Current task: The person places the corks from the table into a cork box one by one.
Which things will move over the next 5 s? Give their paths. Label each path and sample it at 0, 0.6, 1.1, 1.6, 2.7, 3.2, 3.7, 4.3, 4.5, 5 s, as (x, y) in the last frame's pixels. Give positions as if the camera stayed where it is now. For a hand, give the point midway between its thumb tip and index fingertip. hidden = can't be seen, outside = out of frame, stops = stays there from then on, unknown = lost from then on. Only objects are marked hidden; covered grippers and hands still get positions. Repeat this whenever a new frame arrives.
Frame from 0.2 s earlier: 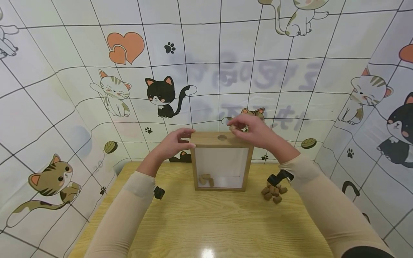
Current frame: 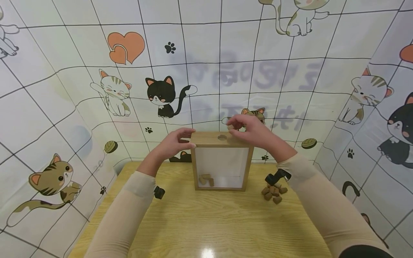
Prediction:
brown wine cork: (230, 128) (225, 129) (222, 133) (223, 178) stops
right hand: (231, 129) (225, 131) (224, 133) (233, 133) (276, 164) (278, 186) (278, 199) (278, 202) stops

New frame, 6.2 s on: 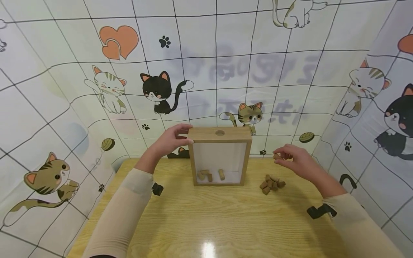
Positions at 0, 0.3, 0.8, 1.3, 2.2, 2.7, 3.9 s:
brown wine cork: (277, 156) (275, 147) (272, 134) (262, 127) (238, 124) (228, 125) (225, 171)
right hand: (277, 158) (275, 149) (272, 137) (262, 129) (238, 126) (227, 128) (221, 129)

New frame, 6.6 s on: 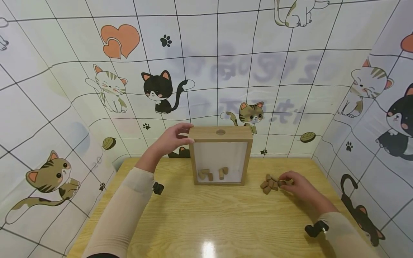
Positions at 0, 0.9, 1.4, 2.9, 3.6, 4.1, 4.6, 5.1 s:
brown wine cork: (282, 183) (283, 184) (283, 184) (273, 164) (270, 147) (262, 135) (250, 129) (239, 125)
brown wine cork: (276, 178) (276, 175) (274, 165) stops
right hand: (282, 183) (281, 185) (281, 185) (271, 164) (270, 148) (262, 137) (249, 130) (240, 126)

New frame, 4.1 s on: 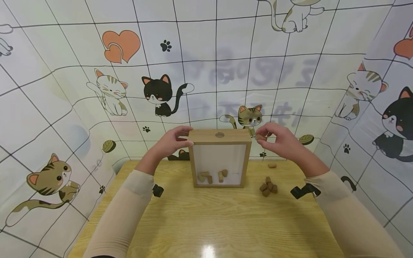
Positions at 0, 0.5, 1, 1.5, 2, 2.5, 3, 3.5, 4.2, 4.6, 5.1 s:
brown wine cork: (261, 138) (248, 131) (238, 127) (229, 127) (222, 129) (228, 176) stops
right hand: (260, 139) (248, 132) (239, 129) (230, 129) (224, 131) (223, 132) (229, 130) (248, 134) (274, 156) (277, 174) (277, 184)

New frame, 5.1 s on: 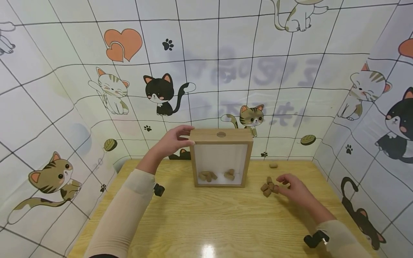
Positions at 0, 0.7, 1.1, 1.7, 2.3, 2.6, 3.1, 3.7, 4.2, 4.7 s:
brown wine cork: (276, 189) (276, 189) (276, 189) (277, 188) (276, 181) (275, 176) (275, 164) (274, 153) (272, 143) (265, 133)
right hand: (278, 184) (278, 188) (278, 189) (278, 188) (277, 180) (276, 177) (276, 164) (274, 154) (272, 143) (266, 133)

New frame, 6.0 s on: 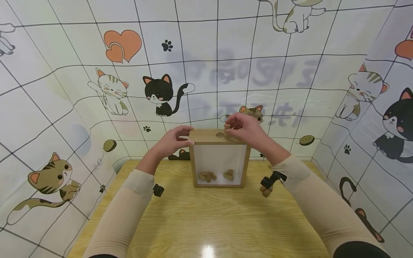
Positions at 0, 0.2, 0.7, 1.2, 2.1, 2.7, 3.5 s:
brown wine cork: (228, 128) (225, 128) (221, 129) (224, 178) stops
right hand: (228, 128) (226, 128) (222, 130) (222, 130) (257, 134) (269, 162) (269, 189)

